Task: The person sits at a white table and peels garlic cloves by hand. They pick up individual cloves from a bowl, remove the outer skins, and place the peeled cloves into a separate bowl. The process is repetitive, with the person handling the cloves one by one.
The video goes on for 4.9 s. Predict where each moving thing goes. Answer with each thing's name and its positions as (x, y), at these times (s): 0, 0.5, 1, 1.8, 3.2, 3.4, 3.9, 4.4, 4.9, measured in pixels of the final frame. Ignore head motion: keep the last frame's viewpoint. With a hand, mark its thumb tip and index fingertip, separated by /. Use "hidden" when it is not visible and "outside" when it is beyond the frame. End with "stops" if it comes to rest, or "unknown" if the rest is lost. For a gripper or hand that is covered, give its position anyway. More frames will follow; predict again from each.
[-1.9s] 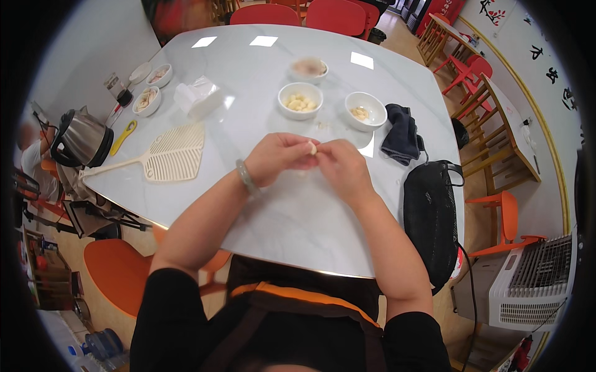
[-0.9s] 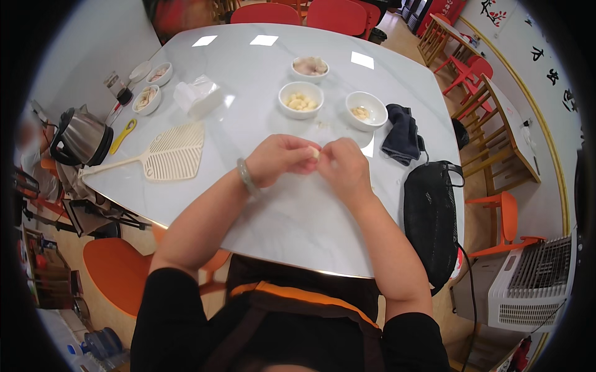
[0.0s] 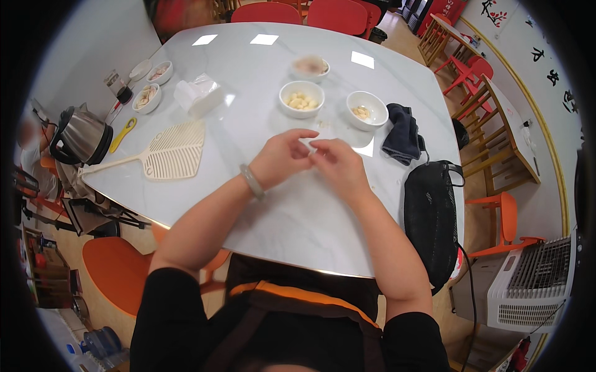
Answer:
left hand: (309, 161)/(314, 140) (312, 150)/(313, 141) (309, 152)/(313, 145) (310, 154)/(315, 145) (313, 149)/(311, 142) (311, 144)/(310, 139) (309, 152)/(310, 145) stops
right hand: (317, 156)/(316, 149) (321, 149)/(322, 147) (319, 153)/(322, 148) (323, 150)/(321, 148) (330, 148)/(332, 148) (331, 150)/(332, 149) (322, 150)/(323, 149) stops

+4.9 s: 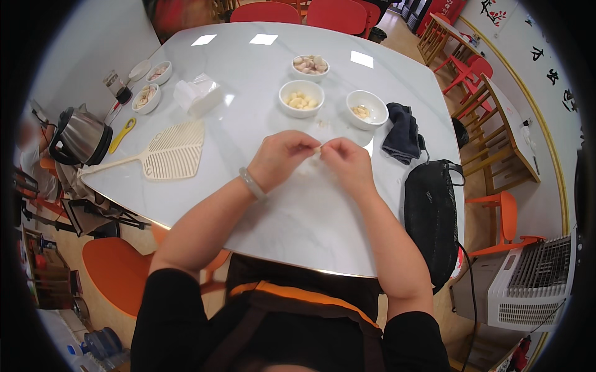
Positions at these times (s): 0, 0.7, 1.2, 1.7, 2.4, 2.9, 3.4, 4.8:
left hand: (308, 151)/(314, 145) (313, 152)/(318, 143) (313, 154)/(318, 145) (315, 149)/(318, 143) (313, 151)/(317, 143) (311, 151)/(318, 138) (312, 152)/(318, 130) (316, 151)/(319, 143)

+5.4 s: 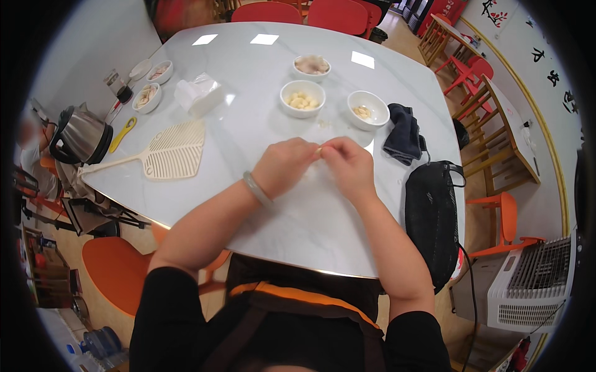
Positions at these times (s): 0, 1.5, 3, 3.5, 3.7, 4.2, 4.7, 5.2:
left hand: (316, 156)/(317, 151) (313, 144)/(321, 142) (314, 146)/(317, 143) (313, 146)/(317, 145) (313, 147)/(316, 145) stops

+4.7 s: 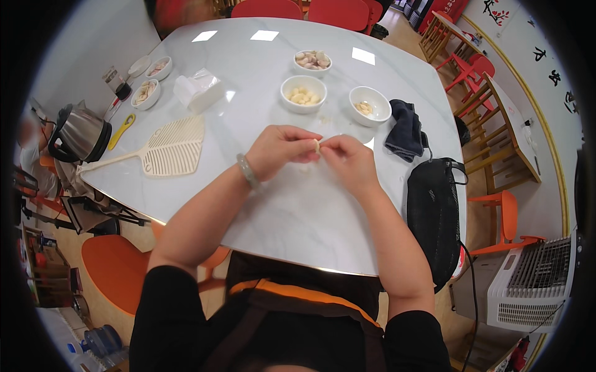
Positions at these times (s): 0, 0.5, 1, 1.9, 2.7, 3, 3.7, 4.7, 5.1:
small garlic clove: (317, 146) (317, 148) (317, 147) (315, 144) (314, 144) (313, 144) (315, 147) (287, 104) hidden
left hand: (313, 142)/(317, 140) (314, 147)/(321, 142) (316, 153)/(322, 145) (316, 149)/(319, 140) (316, 149)/(315, 140) (315, 148)/(312, 142) (317, 149)/(316, 145) (289, 106)/(287, 101) (306, 93)/(305, 86)
right hand: (324, 150)/(324, 147) (323, 154)/(327, 155) (323, 155)/(328, 155) (329, 151)/(332, 150) (329, 150)/(333, 150) (323, 150)/(329, 149) (323, 151)/(328, 150) (330, 151)/(331, 149) (367, 131)/(364, 125)

